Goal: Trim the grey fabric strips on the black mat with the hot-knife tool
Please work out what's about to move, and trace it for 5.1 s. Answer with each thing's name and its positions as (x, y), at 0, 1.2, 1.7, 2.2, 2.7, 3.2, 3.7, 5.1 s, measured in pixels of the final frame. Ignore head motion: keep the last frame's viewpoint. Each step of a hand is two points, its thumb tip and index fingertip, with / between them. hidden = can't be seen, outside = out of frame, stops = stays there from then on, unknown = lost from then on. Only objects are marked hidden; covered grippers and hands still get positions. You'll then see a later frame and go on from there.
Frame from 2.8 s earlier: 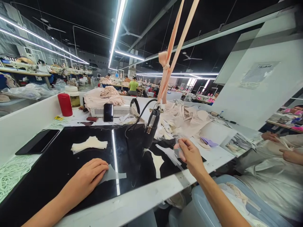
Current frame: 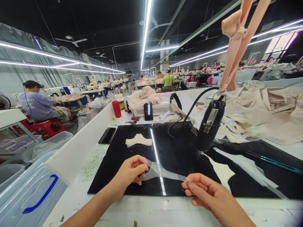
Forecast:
translucent grey fabric strip: (160, 172) (162, 192) (179, 189) (161, 184) (161, 174) (159, 172) (159, 173) (159, 167)
left hand: (150, 166)/(146, 166) (156, 183)/(158, 185) (169, 192)/(164, 170) (164, 180)/(159, 185) (159, 172)/(159, 176) (155, 174)/(154, 172) (155, 174)/(152, 177) (162, 177)/(161, 178)
right hand: (184, 182)/(186, 184) (180, 201)/(179, 179) (167, 183)/(168, 190) (184, 173)/(185, 169) (167, 173)/(169, 179) (166, 171)/(163, 170) (165, 172)/(163, 171) (164, 171)/(162, 172)

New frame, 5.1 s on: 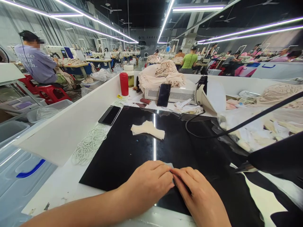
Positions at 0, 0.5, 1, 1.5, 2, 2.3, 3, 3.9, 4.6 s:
black hot-knife tool: (282, 158) (282, 158) (282, 158) outside (251, 135) (247, 133) (261, 133) (243, 135) (240, 135)
translucent grey fabric strip: (169, 167) (170, 169) (178, 181) (182, 189) stops
left hand: (172, 182)/(170, 181) (175, 188)/(168, 181) (179, 195)/(167, 186) (182, 201)/(172, 187) (181, 201)/(171, 187) (182, 200)/(172, 186) (181, 200)/(172, 187) (180, 201)/(171, 188) (182, 204)/(172, 189)

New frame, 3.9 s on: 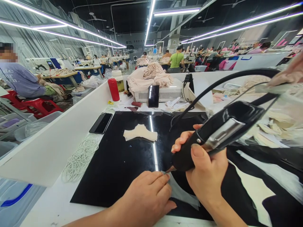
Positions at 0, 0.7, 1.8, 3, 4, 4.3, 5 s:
black hot-knife tool: (218, 134) (215, 133) (299, 162) (293, 168) (302, 166) (301, 168) outside
translucent grey fabric strip: (178, 190) (178, 190) (179, 190) (186, 195) (187, 195) (189, 196) (189, 196)
left hand: (178, 205)/(169, 191) (180, 207)/(169, 192) (180, 213)/(175, 188) (193, 224)/(186, 199) (195, 225)/(190, 199) outside/(191, 201) (194, 226)/(192, 200)
right hand: (190, 141)/(197, 130) (189, 139)/(195, 130) (252, 169)/(245, 150) (245, 174)/(242, 154) (248, 167)/(250, 151) (246, 169)/(250, 152) (250, 175)/(251, 160)

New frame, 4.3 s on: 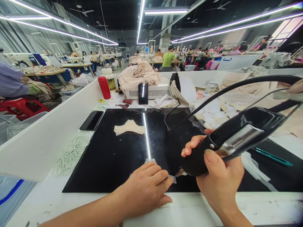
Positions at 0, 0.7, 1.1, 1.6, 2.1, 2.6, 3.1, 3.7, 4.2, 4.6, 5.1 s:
black hot-knife tool: (232, 140) (238, 147) (226, 135) (180, 136) (171, 138) (171, 140) (166, 138) (167, 142) (186, 138) (185, 132) (176, 132)
translucent grey fabric strip: (170, 178) (171, 178) (170, 176) (146, 174) (143, 176) (139, 178) (141, 181) (138, 181) (148, 175) (152, 175) (151, 174)
left hand: (174, 202)/(172, 181) (173, 201)/(172, 181) (169, 198)/(171, 178) (132, 189)/(135, 176) (133, 185)/(134, 181) (129, 190)/(133, 184) (132, 193)/(136, 185) (127, 187)/(132, 182) (134, 177)/(140, 173) (144, 187)/(154, 167) (141, 193)/(152, 166)
right hand: (202, 146)/(208, 134) (204, 150)/(208, 140) (193, 148)/(201, 132) (152, 148)/(163, 134) (145, 147)/(158, 135) (146, 149)/(158, 137) (140, 148)/(151, 136) (141, 151)/(151, 139) (166, 138)/(179, 127) (160, 136)/(173, 126) (155, 136)/(167, 127)

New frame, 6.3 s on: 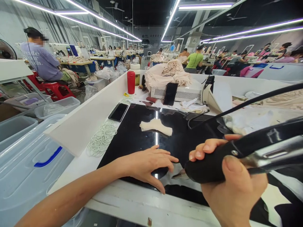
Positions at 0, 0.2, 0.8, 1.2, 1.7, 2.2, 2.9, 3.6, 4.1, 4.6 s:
black hot-knife tool: (251, 151) (264, 152) (262, 146) (255, 145) (256, 150) (261, 166) (267, 152) (251, 144) (275, 151) (270, 152)
translucent grey fabric strip: (176, 176) (175, 174) (169, 170) (169, 171) (169, 171) (169, 171) (176, 165) (173, 168) (178, 170) (178, 171)
left hand: (167, 195)/(174, 179) (162, 182)/(163, 179) (173, 194)/(179, 168) (171, 199)/(180, 169) (172, 198)/(179, 171) (173, 197)/(181, 170) (161, 174)/(171, 168) (166, 180)/(177, 180) (170, 185)/(175, 181) (171, 191)/(180, 177)
right hand: (222, 152)/(228, 139) (235, 147)/(246, 138) (219, 142)/(233, 135) (214, 144)/(230, 137) (214, 149)/(225, 141) (222, 165)/(229, 151) (233, 146)/(248, 144) (218, 141)/(237, 136) (229, 146)/(242, 141) (225, 149)/(239, 141)

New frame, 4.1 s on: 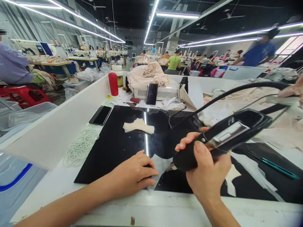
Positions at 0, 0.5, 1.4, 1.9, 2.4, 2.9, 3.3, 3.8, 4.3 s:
black hot-knife tool: (222, 137) (219, 138) (219, 150) (221, 153) (218, 154) (232, 136) (231, 139) (241, 137) (239, 137)
left hand: (154, 181)/(158, 176) (155, 187)/(162, 172) (154, 193)/(164, 173) (154, 194)/(164, 175) (152, 195)/(165, 175) (161, 195)/(167, 173) (160, 195)/(167, 173) stops
right hand: (192, 138)/(202, 132) (189, 140)/(200, 133) (191, 155)/(197, 142) (192, 156)/(198, 142) (187, 159)/(192, 146) (202, 136)/(215, 130) (200, 139)/(211, 132) (210, 137)/(221, 131) (209, 137)/(220, 131)

